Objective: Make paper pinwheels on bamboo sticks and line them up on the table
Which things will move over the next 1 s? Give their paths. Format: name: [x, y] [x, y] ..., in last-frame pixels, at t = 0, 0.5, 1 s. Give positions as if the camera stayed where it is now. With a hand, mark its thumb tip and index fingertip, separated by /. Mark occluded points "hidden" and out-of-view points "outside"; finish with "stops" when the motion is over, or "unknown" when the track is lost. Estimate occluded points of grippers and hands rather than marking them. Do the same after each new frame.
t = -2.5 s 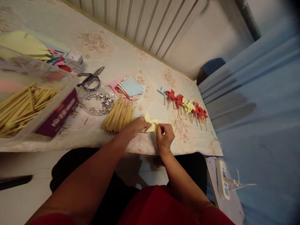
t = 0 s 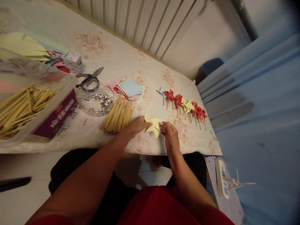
right hand: [167, 123]/[162, 124] [154, 126]/[157, 128] [153, 126]/[156, 128]

